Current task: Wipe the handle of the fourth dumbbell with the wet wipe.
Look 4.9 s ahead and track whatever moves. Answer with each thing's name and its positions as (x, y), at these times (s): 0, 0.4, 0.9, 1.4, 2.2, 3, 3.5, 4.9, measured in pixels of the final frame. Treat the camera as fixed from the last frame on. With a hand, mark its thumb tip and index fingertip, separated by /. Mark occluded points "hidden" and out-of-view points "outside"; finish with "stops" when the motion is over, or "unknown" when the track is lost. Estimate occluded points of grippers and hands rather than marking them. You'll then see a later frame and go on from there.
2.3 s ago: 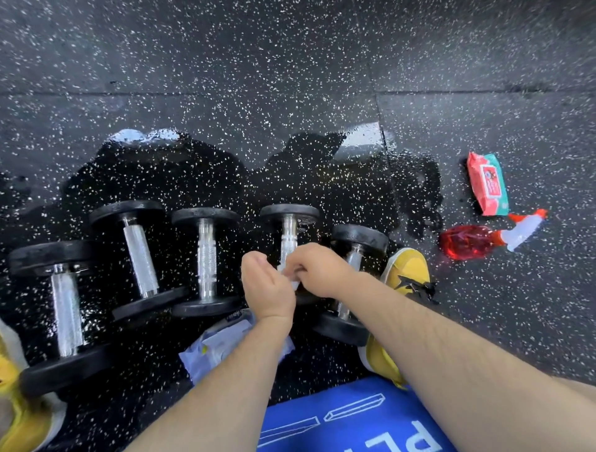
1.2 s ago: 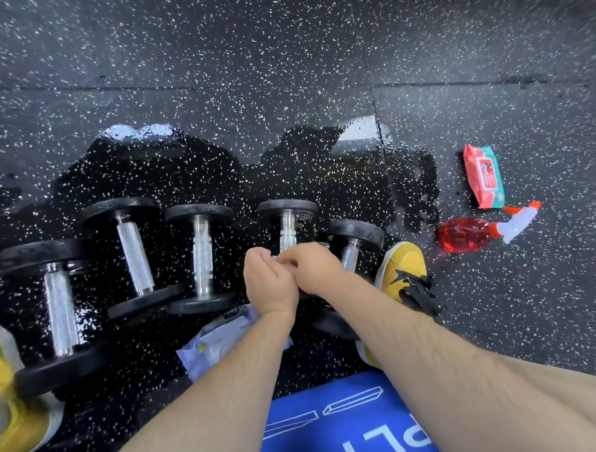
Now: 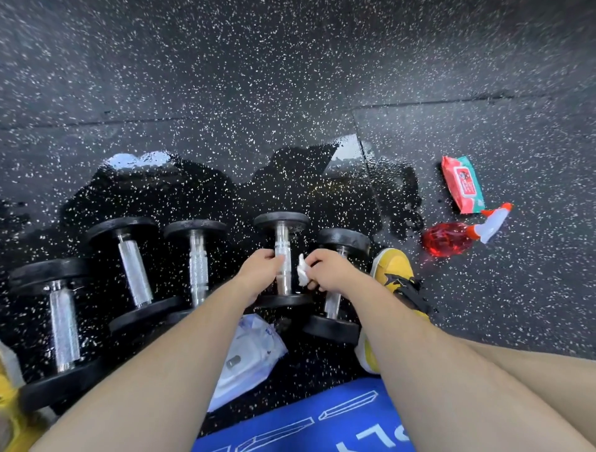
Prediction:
white wet wipe: (303, 270) (296, 266) (269, 249) (265, 242) hidden (277, 242) (276, 251) (266, 255)
black dumbbell with ridged chrome handle: (283, 259) (283, 259) (268, 260) (263, 257) (254, 244) stops
left hand: (284, 256)/(286, 262) (293, 263)/(296, 269) (270, 257)/(264, 260) (266, 259)/(267, 263) (261, 243)/(264, 237) (271, 237)/(278, 250) (272, 257)/(269, 276) (242, 266)/(249, 251)
right hand: (312, 271)/(307, 273) (302, 271)/(296, 272) (279, 244)/(275, 240) (274, 240)/(276, 252) (268, 245)/(269, 254) (279, 237)/(281, 245) (274, 243)/(279, 248) (275, 251)/(271, 248)

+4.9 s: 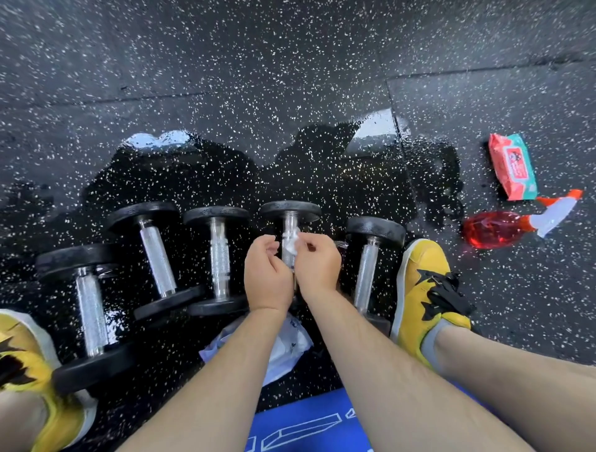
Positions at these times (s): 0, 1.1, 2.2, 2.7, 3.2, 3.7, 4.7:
white wet wipe: (292, 244) (282, 239) (293, 244) (293, 241) (294, 238) (282, 261) (296, 260)
left hand: (267, 256)/(274, 240) (264, 251)/(265, 240) (263, 251)/(269, 245) (259, 253)/(267, 248) (261, 254)/(268, 248) (265, 258)/(270, 252) (297, 283)/(293, 281)
right hand: (301, 240)/(297, 237) (288, 237)/(287, 244) (298, 248)/(295, 250) (283, 266)/(282, 270) (302, 242)/(300, 241) (285, 269)/(283, 269) (291, 233)/(305, 253)

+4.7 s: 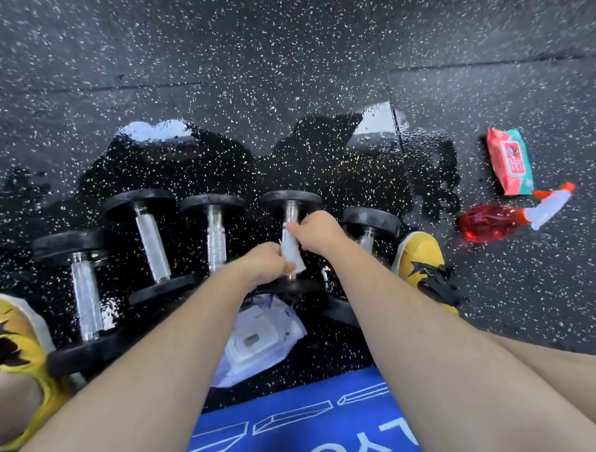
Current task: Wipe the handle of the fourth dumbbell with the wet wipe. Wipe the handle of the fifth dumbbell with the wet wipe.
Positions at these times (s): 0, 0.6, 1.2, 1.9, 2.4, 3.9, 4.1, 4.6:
white wet wipe: (292, 250) (290, 243) (290, 213) hidden hidden (288, 232) (291, 216) (283, 211)
left hand: (292, 272)/(288, 271) (289, 251)/(286, 257) (298, 214)/(285, 220) (303, 277)/(285, 269) (269, 276)/(270, 274) (268, 231)/(276, 232) (286, 225)/(284, 233) (291, 212)/(284, 223)
right hand: (287, 223)/(300, 243) (291, 224)/(302, 240) (290, 238)/(298, 247) (327, 260)/(325, 260) (329, 275)/(323, 275) (305, 247)/(297, 230) (296, 234)/(295, 219) (309, 240)/(305, 237)

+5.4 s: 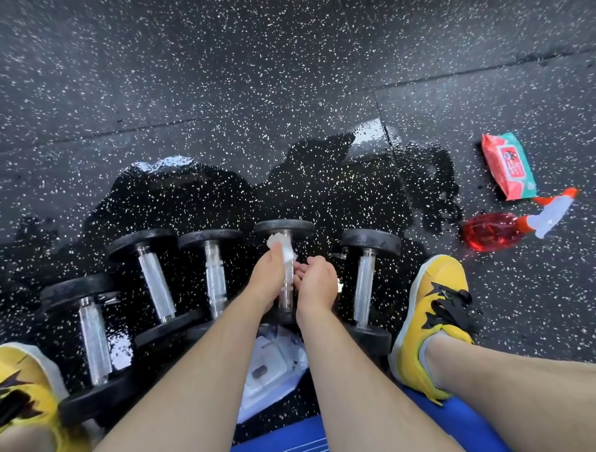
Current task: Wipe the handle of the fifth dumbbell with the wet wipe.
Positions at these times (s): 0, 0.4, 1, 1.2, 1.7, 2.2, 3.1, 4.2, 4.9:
white wet wipe: (282, 247) (292, 240) (296, 258) (295, 254) (296, 275) (295, 280) (293, 292) (257, 236) (322, 253)
black dumbbell with ridged chrome handle: (286, 270) (286, 270) (286, 270) (286, 270) (296, 271) (293, 271) (293, 271) (253, 229) (259, 236)
left hand: (279, 243)/(296, 261) (298, 244)/(282, 247) (302, 264)/(287, 267) (304, 254)/(293, 260) (302, 288)/(287, 288) (282, 295)/(277, 290) (297, 302)/(291, 311) (256, 241)/(264, 249) (318, 255)/(315, 268)
right hand: (308, 266)/(302, 261) (310, 264)/(301, 262) (320, 263)/(297, 271) (324, 261)/(313, 262) (318, 269)/(309, 268) (308, 268)/(300, 264) (323, 300)/(308, 289) (259, 248)/(248, 239) (345, 287)/(360, 292)

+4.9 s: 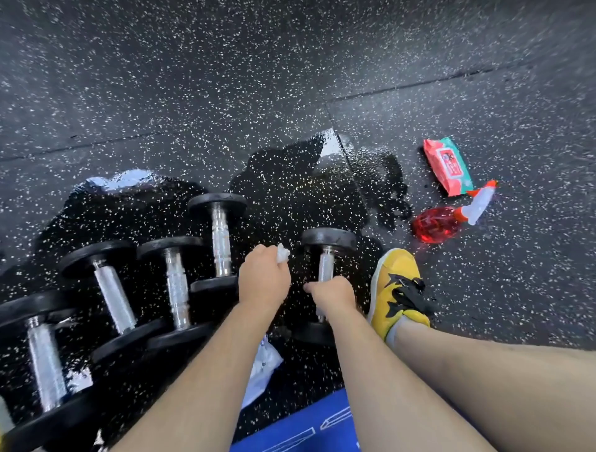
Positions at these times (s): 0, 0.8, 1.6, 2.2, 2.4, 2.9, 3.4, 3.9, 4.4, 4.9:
white wet wipe: (282, 253) (261, 242) (291, 247) (291, 247) (290, 246) (286, 248) (287, 243) (284, 248) (289, 249) (292, 248)
black dumbbell with thick ends and chrome handle: (324, 282) (296, 275) (285, 276) stops
left hand: (278, 256)/(276, 269) (262, 242)/(255, 263) (284, 251)/(280, 247) (266, 254)/(275, 247) (269, 252)/(279, 248) (270, 245)/(276, 249) (279, 250)/(292, 257) (276, 262)/(286, 244) (288, 269)/(280, 257) (275, 273)/(282, 268)
right hand: (307, 286)/(323, 289) (283, 278)/(288, 281) (294, 261)/(297, 257) (296, 244)/(292, 270) (291, 250)/(295, 273) (296, 250)/(291, 250) (284, 242)/(283, 265) (292, 246)/(286, 263) (290, 252)/(289, 268) (297, 249)/(293, 268)

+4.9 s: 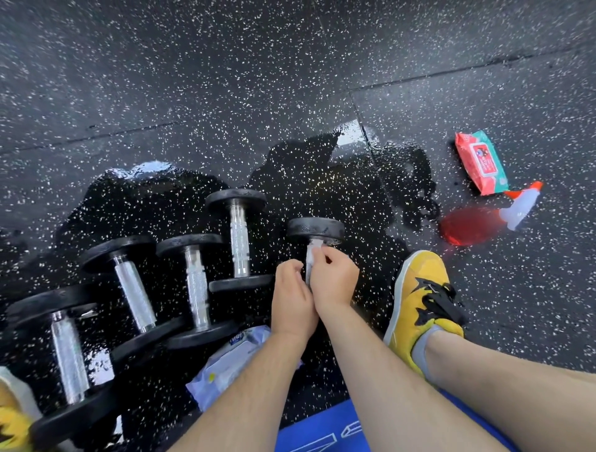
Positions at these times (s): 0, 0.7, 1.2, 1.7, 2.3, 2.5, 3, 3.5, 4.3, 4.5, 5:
white wet wipe: (315, 248) (310, 245) (312, 247) (315, 249) (321, 274) (323, 255) (317, 292) (325, 258) (315, 256) (317, 273) (321, 268)
left hand: (297, 274)/(305, 269) (297, 278)/(305, 275) (324, 262)/(319, 263) (299, 248)/(310, 255) (313, 275)/(312, 291) (313, 253)/(320, 266) (305, 284)/(314, 289) (290, 278)/(298, 271) (295, 286)/(308, 274) stops
right hand: (320, 249)/(316, 269) (312, 260)/(303, 259) (331, 272)/(326, 265) (334, 267)/(328, 262) (344, 270)/(335, 265) (346, 270)/(335, 265) (331, 286)/(321, 277) (336, 264)/(327, 253) (321, 258)/(317, 255) (316, 278)/(314, 275) (315, 273)/(315, 275)

